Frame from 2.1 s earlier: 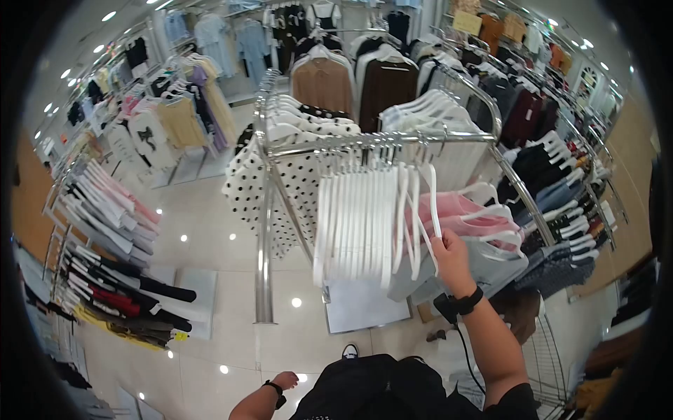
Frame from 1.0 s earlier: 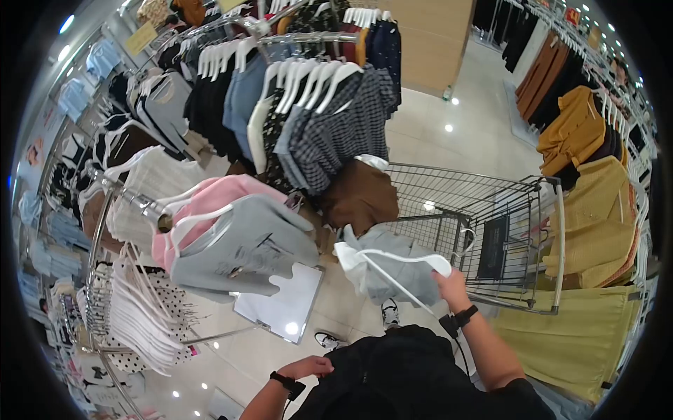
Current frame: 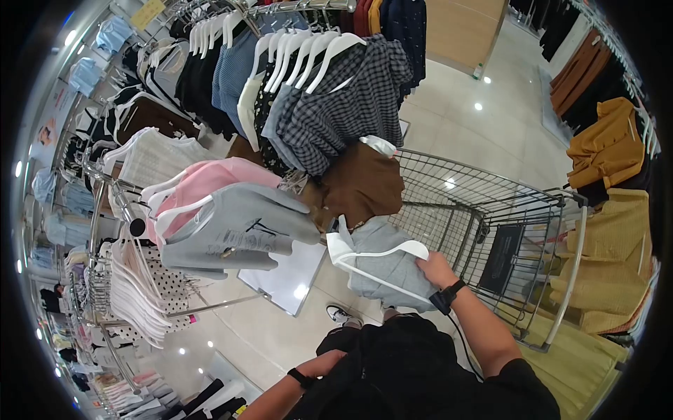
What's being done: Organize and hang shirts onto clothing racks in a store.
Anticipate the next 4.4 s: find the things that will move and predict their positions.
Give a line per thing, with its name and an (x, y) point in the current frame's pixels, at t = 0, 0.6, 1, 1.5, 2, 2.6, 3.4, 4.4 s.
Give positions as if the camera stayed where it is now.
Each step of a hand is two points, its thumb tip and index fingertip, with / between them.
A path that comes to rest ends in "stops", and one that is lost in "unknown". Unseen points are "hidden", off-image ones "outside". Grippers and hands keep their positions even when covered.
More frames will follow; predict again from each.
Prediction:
white plastic hanger: (387, 264) (373, 229) (290, 381) (282, 348) (206, 348) (196, 387) (239, 388) (185, 335)
gray printed shirt: (387, 262) (386, 275) (358, 329) (291, 374) (246, 415) outside (233, 404) (205, 353)
left hand: (349, 363)/(355, 363) (340, 342)/(346, 347) (356, 329)/(364, 318) (284, 362)/(296, 362) (237, 400)/(244, 400) outside (208, 410)/(214, 412) (192, 363)/(181, 355)
right hand: (417, 259)/(422, 258) (418, 264)/(410, 261) (336, 381)/(328, 379) (321, 346)/(327, 331) (232, 351)/(235, 377) (194, 379)/(205, 394) (237, 357)/(248, 361) (182, 328)/(190, 321)

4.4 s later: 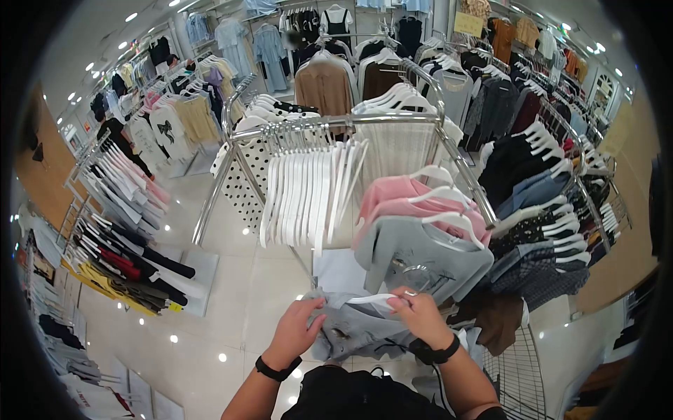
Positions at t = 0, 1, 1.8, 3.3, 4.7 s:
white plastic hanger: (372, 300) (369, 281) (405, 222) (387, 189) (387, 151)
gray printed shirt: (363, 329) (379, 302) (396, 268) (378, 237) (382, 210)
left hand: (324, 316)/(323, 300) (335, 278)/(331, 271) (341, 229)/(338, 207) (334, 243)/(322, 227) (291, 265)/(292, 270)
right hand: (390, 299)/(393, 298) (369, 268)/(371, 269) (418, 200)/(421, 208) (384, 188)/(388, 188) (391, 136)/(395, 140)

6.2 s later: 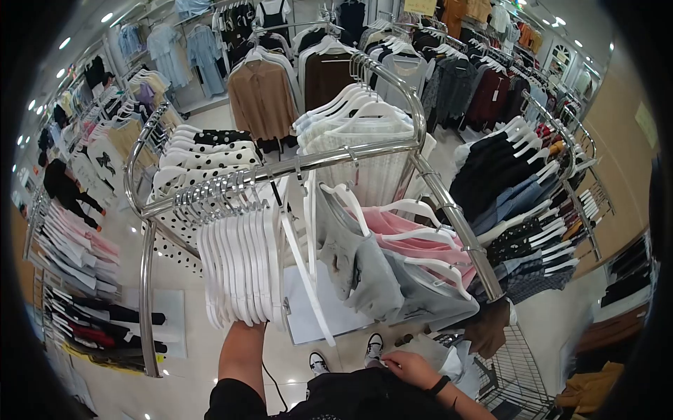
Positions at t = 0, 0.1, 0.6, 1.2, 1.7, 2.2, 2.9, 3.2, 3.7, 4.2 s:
white plastic hanger: (302, 262) (302, 262) (302, 262) (302, 262) (302, 262) (302, 262) (334, 323) (333, 325) (332, 329) (342, 383)
left hand: (276, 282)/(269, 274) (287, 275)/(280, 268) (301, 275)/(299, 273) (301, 287)/(301, 286) (303, 382)/(295, 380) (330, 419)/outside (299, 386)/(302, 379) (299, 384)/(302, 378) (301, 373)/(304, 370) (296, 397)/(302, 397)
right hand: (388, 361)/(386, 356) (390, 358)/(387, 354) (393, 351)/(390, 348) (378, 348)/(376, 345) (387, 382)/(387, 382) (378, 370)/(378, 372) (352, 329)/(356, 325) (352, 329)/(354, 326) (345, 338)/(349, 335) (370, 392)/(374, 387)

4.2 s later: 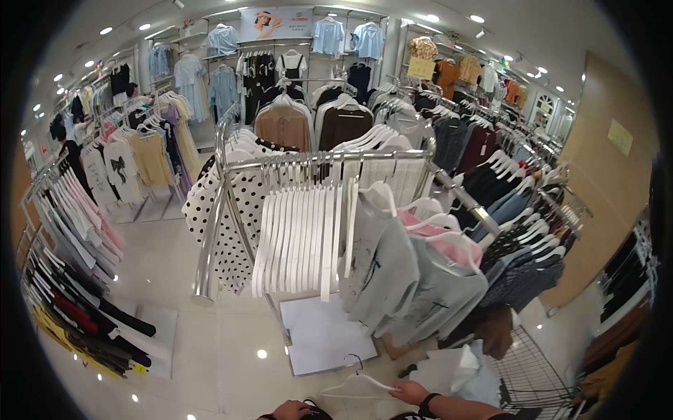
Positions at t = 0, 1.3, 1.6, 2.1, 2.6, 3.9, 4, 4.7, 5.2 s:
white plastic hanger: (360, 384) (549, 388) (561, 386) (519, 353) (456, 368) (365, 392) (380, 398) (332, 416) (309, 402)
gray printed shirt: (482, 380) (475, 381) (497, 377) (504, 387) outside (318, 416) (305, 415) outside (256, 412)
left hand: (308, 408)/(313, 409) (478, 356)/(468, 349) (498, 351)/(497, 351) (531, 373)/(527, 373) outside (293, 400)/(299, 402) (283, 402)/(289, 408) (181, 405)/(211, 411) (171, 411)/(195, 406)
right hand: (390, 389)/(393, 386) outside outside (498, 391)/(499, 376) (446, 409)/(446, 403) outside outside/(386, 419) outside outside

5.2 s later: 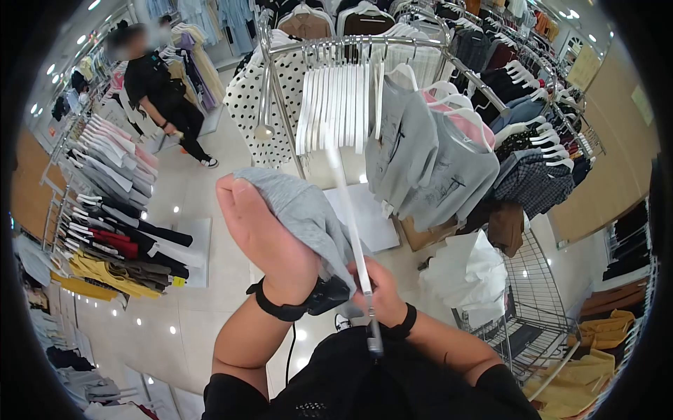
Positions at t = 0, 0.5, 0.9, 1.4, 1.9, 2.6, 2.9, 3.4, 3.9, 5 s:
white plastic hanger: (350, 226) (337, 223) (397, 245) (512, 218) (409, 282) (355, 283) (370, 243) (429, 152) (428, 113) (405, 63)
gray printed shirt: (305, 220) (378, 278) (423, 275) (443, 272) (406, 288) (352, 291) (350, 259) (410, 173) (421, 118) (423, 104)
left hand: (237, 185)/(260, 179) (385, 255)/(372, 237) (411, 256)/(401, 261) (430, 246)/(427, 262) (362, 257)/(372, 268) (340, 278)/(335, 278) (322, 276)/(320, 276) (304, 324)/(303, 326) (341, 247)/(341, 252) (327, 274)/(325, 278)
right hand: (345, 293)/(345, 270) (389, 246)/(390, 233) (429, 254)/(431, 248) (536, 215)/(526, 232) (450, 258)/(442, 271) (363, 276)/(366, 278) (379, 247)/(381, 245) (434, 157)/(435, 155) (430, 117)/(430, 113) (410, 67)/(413, 64)

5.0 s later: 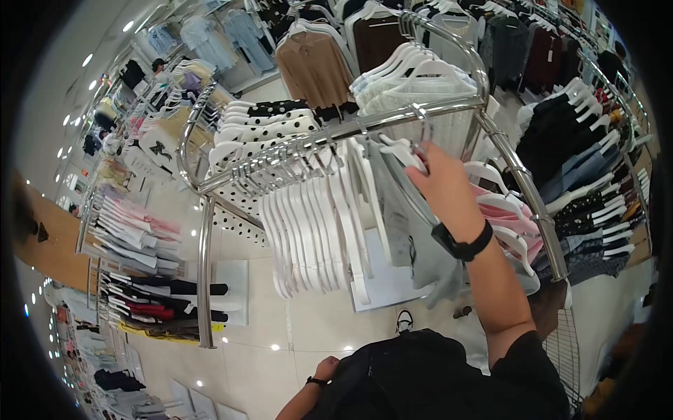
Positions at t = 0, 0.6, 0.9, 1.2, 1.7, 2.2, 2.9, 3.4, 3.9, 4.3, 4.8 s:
white plastic hanger: (391, 143) (395, 162) (412, 154) (455, 262) (499, 317) (502, 291) (503, 275) (508, 277) (490, 293) (489, 278) (490, 223)
gray printed shirt: (391, 205) (394, 216) (394, 217) (408, 258) (442, 316) (466, 303) (476, 287) (483, 286) (456, 313) (454, 295) (480, 241)
white plastic hanger: (405, 157) (412, 162) (429, 160) (465, 270) (501, 323) (499, 298) (499, 284) (505, 285) (490, 302) (490, 288) (487, 231)
gray printed shirt: (429, 247) (423, 260) (421, 260) (418, 291) (441, 346) (472, 319) (486, 297) (490, 296) (458, 324) (456, 308) (488, 266)
gray printed shirt on hanger: (515, 275) (515, 275) (515, 275) (515, 275) (515, 275) (515, 275) (515, 275) (478, 263) (466, 297) (461, 282) (475, 223)
pink shirt on hanger: (510, 226) (510, 226) (510, 226) (510, 226) (510, 226) (510, 226) (510, 226) (510, 226) (493, 250) (470, 253) (468, 211)
left hand: (338, 359)/(338, 359) (337, 343)/(337, 344) (321, 345)/(324, 346) (321, 357)/(321, 354) (341, 326)/(343, 328) (400, 297)/(405, 290) (457, 307)/(453, 293) (461, 297)/(464, 277) (463, 292)/(466, 280) (431, 263)/(434, 252) (454, 249)/(451, 217)
right hand: (412, 167)/(420, 156) (413, 191)/(423, 168) (437, 185)/(447, 174) (473, 288)/(484, 278) (534, 326)/(539, 319) (530, 272)/(531, 267) (523, 267)/(524, 254) (527, 260)/(531, 239) (514, 252)/(517, 232) (514, 246)/(516, 230) (510, 216)/(512, 195)

